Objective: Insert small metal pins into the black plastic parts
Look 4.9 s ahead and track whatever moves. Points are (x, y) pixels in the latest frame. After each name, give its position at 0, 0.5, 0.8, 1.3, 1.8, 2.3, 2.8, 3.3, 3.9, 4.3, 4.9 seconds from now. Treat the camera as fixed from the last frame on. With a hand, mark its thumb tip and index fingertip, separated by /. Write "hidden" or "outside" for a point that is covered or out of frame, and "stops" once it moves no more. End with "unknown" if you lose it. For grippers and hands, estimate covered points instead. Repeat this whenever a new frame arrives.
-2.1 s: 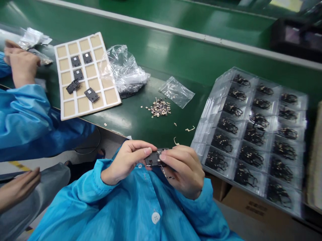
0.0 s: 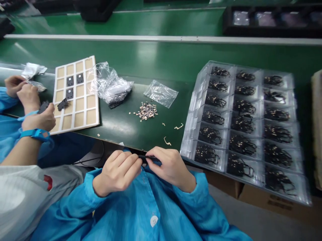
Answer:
black plastic part with thin cable: (147, 158) (150, 161) (150, 162) (150, 165) (151, 171) (151, 175) (148, 176) (147, 173) (147, 172) (150, 181) (144, 162)
left hand: (140, 163)/(142, 161) (142, 161)/(143, 161) (138, 161)/(141, 164) (141, 165)/(144, 164) (140, 176)/(141, 170) (138, 182)/(138, 177) (135, 186)/(136, 187) (141, 183)/(137, 176) (141, 188)/(144, 184) (145, 173)/(143, 175) (138, 165)/(141, 158)
right hand: (148, 156)/(146, 158) (149, 160)/(147, 162) (150, 161)/(148, 162) (150, 163)/(149, 163) (156, 172)/(153, 174) (158, 181)/(152, 184) (154, 178)/(148, 181) (153, 171)/(147, 173) (149, 170)/(145, 173) (151, 181)/(149, 183) (147, 165)/(143, 157)

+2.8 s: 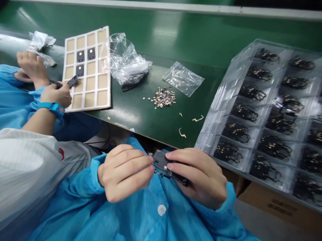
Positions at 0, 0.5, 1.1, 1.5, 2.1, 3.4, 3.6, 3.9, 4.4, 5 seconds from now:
black plastic part with thin cable: (166, 165) (164, 161) (163, 161) (167, 170) (160, 150) (172, 155) (173, 159) (174, 162) (174, 164) outside
left hand: (151, 173)/(151, 173) (157, 171)/(153, 164) (159, 176)/(159, 172) (162, 161)/(159, 163) (154, 152)/(158, 146) (162, 163)/(166, 160) (162, 169)/(165, 165) (162, 173)/(163, 170) (159, 179)/(166, 179) outside
right hand: (172, 168)/(167, 170) (169, 160)/(163, 161) (164, 159)/(160, 161) (167, 170)/(166, 172) (162, 153)/(160, 144) (170, 163)/(163, 136) (171, 169)/(165, 141) (172, 171)/(168, 143) (172, 172)/(167, 145) outside

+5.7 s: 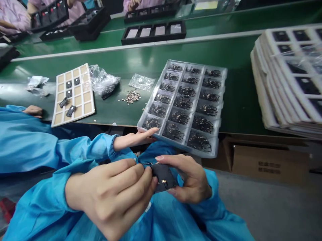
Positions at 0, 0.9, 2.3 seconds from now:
black plastic part with thin cable: (163, 177) (154, 171) (153, 158)
right hand: (169, 189)/(155, 161) (164, 178)/(164, 155) (154, 161)/(155, 170)

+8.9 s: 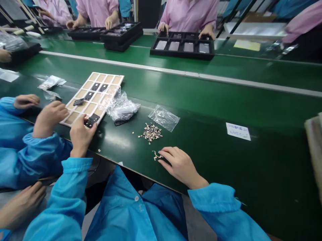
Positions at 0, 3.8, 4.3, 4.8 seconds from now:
left hand: (95, 122)/(87, 114) (69, 102)/(65, 102) (70, 97)/(65, 95) (117, 145)/(119, 149)

